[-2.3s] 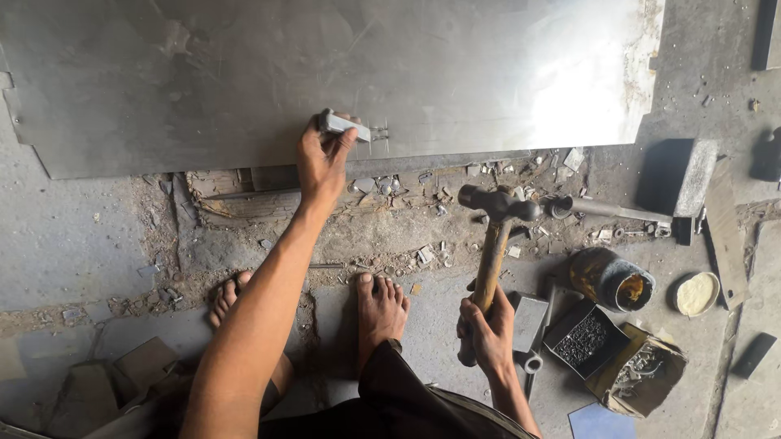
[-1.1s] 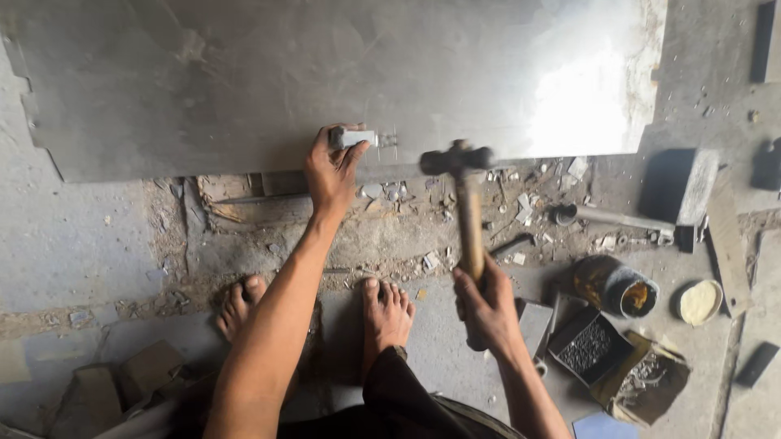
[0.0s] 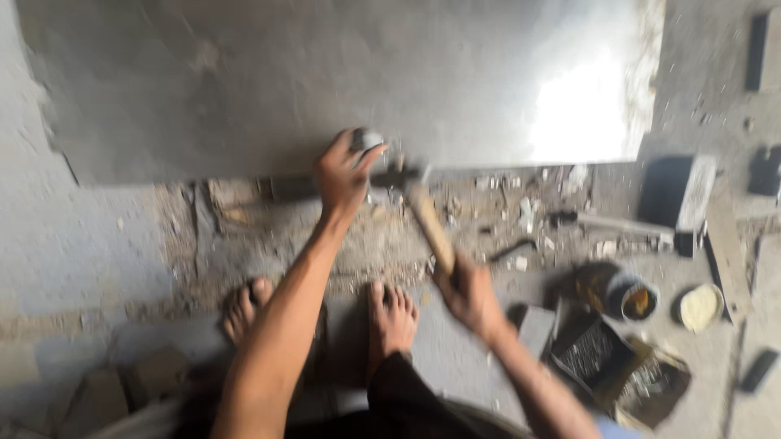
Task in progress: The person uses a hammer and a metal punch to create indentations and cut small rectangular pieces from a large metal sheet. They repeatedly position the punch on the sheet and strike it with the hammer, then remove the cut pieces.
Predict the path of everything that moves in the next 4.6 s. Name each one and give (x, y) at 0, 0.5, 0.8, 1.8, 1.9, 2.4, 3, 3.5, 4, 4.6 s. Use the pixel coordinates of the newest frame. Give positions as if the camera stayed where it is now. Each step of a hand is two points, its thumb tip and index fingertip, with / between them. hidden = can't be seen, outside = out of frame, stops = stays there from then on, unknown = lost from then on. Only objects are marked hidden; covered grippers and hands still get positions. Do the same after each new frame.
ball-peen hammer with wooden handle: (426, 219) (472, 265) (477, 256) (485, 221) (504, 217) (511, 227) (445, 233) (446, 266) (445, 273) (443, 273)
short steel chisel punch: (367, 141) (374, 133) (377, 132) (377, 141) (381, 136) (379, 142) (366, 129) (347, 105) (347, 108) (354, 109)
left hand: (377, 145)/(370, 132) (383, 137)/(375, 125) (387, 138)/(379, 125) (388, 141)/(378, 128) (390, 146)/(380, 130) (391, 148)/(383, 133) (378, 131)/(368, 120) (350, 102)/(347, 91) (352, 110)/(351, 96) (370, 116)/(363, 104)
right hand: (436, 267)/(444, 261) (455, 308)/(460, 306) (460, 301)/(462, 303) (474, 271)/(475, 267) (486, 268)/(485, 270) (494, 284)/(492, 280) (443, 270)/(454, 272) (432, 295)/(448, 296) (431, 302)/(439, 291) (432, 309)/(428, 294)

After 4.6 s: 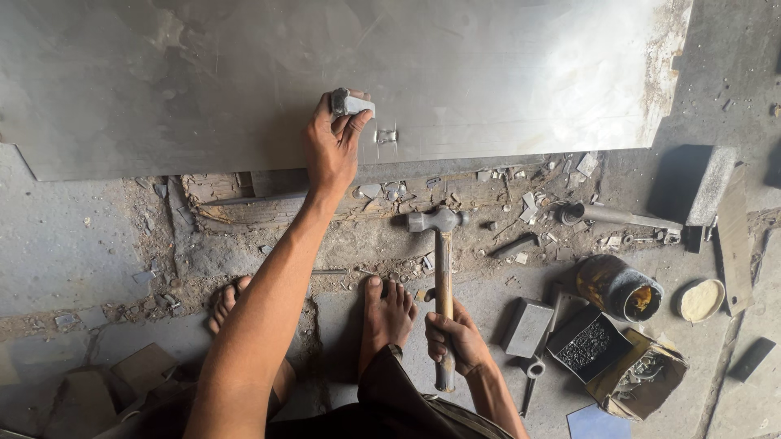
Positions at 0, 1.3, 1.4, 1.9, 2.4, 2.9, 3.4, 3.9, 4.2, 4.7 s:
ball-peen hammer with wooden handle: (443, 276) (472, 220) (494, 216) (501, 234) (443, 153) (488, 242) (695, 262) (475, 207) (494, 216) (742, 389)
short steel chisel punch: (353, 104) (338, 91) (340, 85) (347, 96) (378, 95) (346, 82) (367, 86) (346, 70) (350, 93) (353, 95)
left hand: (369, 112)/(362, 98) (351, 94)/(346, 81) (353, 98)/(345, 83) (364, 101)/(357, 88) (393, 107)/(381, 82) (358, 87)/(351, 70) (384, 97)/(368, 83) (361, 86)/(353, 69) (371, 104)/(360, 90) (371, 107)/(362, 92)
right hand: (431, 314)/(427, 297) (456, 269)/(468, 258) (467, 272)/(476, 264) (470, 292)/(480, 284) (460, 237)/(469, 218) (457, 295)/(466, 280) (515, 272)/(526, 276) (453, 273)/(468, 264) (465, 283)/(478, 270) (608, 375)/(652, 366)

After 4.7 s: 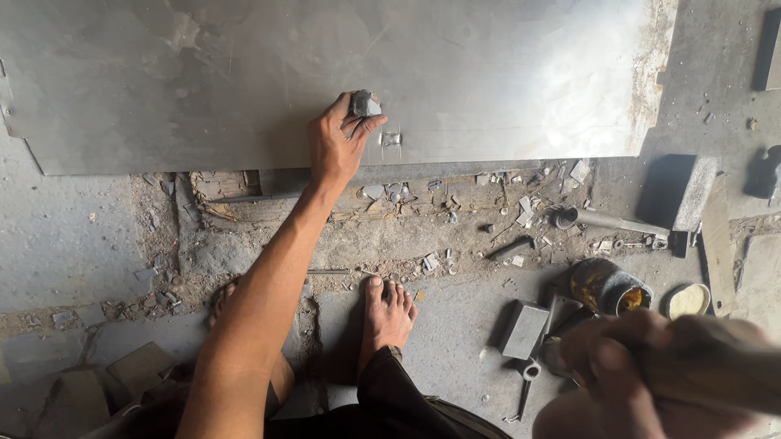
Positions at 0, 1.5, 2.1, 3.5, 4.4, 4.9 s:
ball-peen hammer with wooden handle: (720, 366) (503, 253) (741, 354) (495, 186) (494, 203) (518, 218)
short steel chisel punch: (365, 105) (373, 82) (381, 92) (385, 80) (377, 88) (377, 97)
left hand: (381, 116)/(373, 102) (383, 94)/(386, 81) (388, 106)/(390, 94) (394, 97)/(396, 91) (379, 92)/(383, 77) (387, 103)/(382, 88)
right hand: (604, 359)/(643, 350) (465, 301)/(477, 286) (622, 301)/(646, 311) (474, 257)/(485, 245) (476, 268)/(489, 256) (492, 281)/(503, 271)

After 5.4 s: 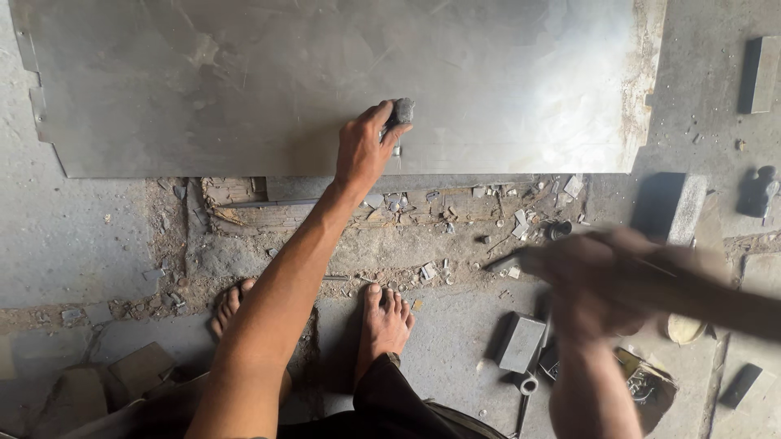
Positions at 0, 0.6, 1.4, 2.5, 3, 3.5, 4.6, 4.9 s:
ball-peen hammer with wooden handle: (702, 296) (500, 239) (445, 179) (467, 189) (508, 205) (525, 155) (427, 214) (438, 293)
short steel chisel punch: (402, 113) (370, 113) (385, 116) (360, 91) (373, 104) (394, 112) (382, 111) (358, 208)
left hand: (411, 124)/(395, 108) (383, 120)/(375, 108) (394, 131)/(386, 107) (363, 101)/(362, 82) (374, 110)/(382, 101) (390, 124)/(395, 112) (384, 117)/(391, 109) (348, 219)/(363, 208)
right hand: (570, 230)/(595, 231) (471, 292)/(482, 286) (459, 234)/(468, 230) (453, 251)/(467, 246) (479, 270)/(490, 265) (499, 242)/(509, 225) (439, 275)/(447, 264) (424, 333)/(435, 332)

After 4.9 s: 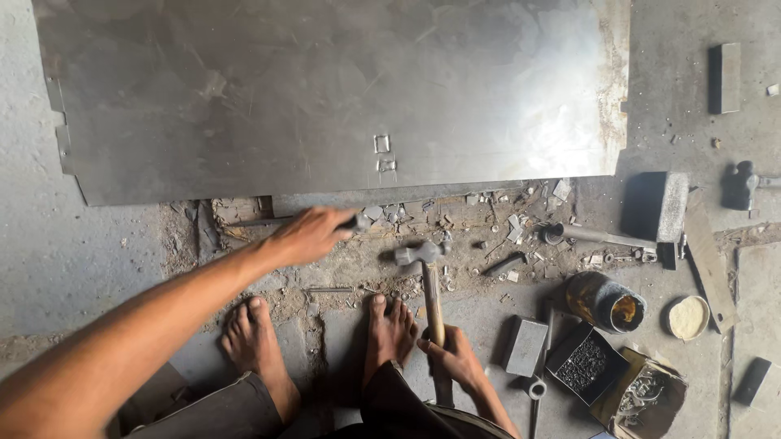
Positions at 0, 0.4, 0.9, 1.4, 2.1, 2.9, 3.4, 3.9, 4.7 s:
ball-peen hammer with wooden handle: (432, 300) (437, 311) (435, 287) (405, 289) (256, 193) (264, 227) (428, 302) (455, 329) (455, 329)
short steel chisel punch: (351, 223) (294, 291) stops
large metal sheet: (339, 91) (339, 91) (301, 95) (215, 138) (148, 161) (195, 160) (208, 155) outside outside
small rectangular metal cutout: (387, 166) (387, 166) (387, 166) (282, 193) (267, 190) (284, 177) (295, 168) outside outside
left hand: (342, 230)/(356, 220) (265, 241)/(268, 236) (220, 187)/(223, 194) (123, 198)/(135, 204) (163, 211)/(162, 217) (215, 228)/(224, 196) (219, 207)/(249, 173) outside outside
right hand: (421, 342)/(432, 341) (448, 258)/(451, 249) (426, 307)/(445, 295) (404, 306)/(409, 285) (289, 221)/(287, 177) (289, 242)/(291, 209) (425, 304)/(440, 275) (484, 107)/(478, 110) outside

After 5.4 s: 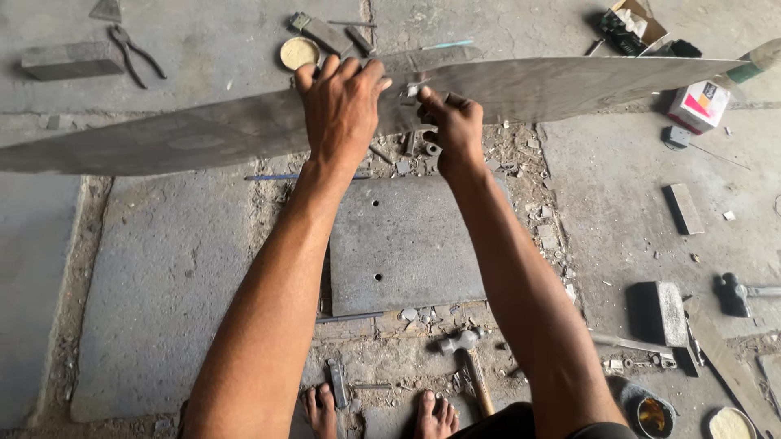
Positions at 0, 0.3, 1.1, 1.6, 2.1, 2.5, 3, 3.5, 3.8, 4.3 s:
right hand: (425, 90)/(424, 102) (426, 87)/(426, 98) (426, 82)/(427, 96) (426, 84)/(428, 96) (424, 83)/(426, 97) (427, 81)/(428, 93) (422, 80)/(422, 90) (428, 78)/(425, 80) (423, 83)/(426, 88) (436, 78)/(429, 88)

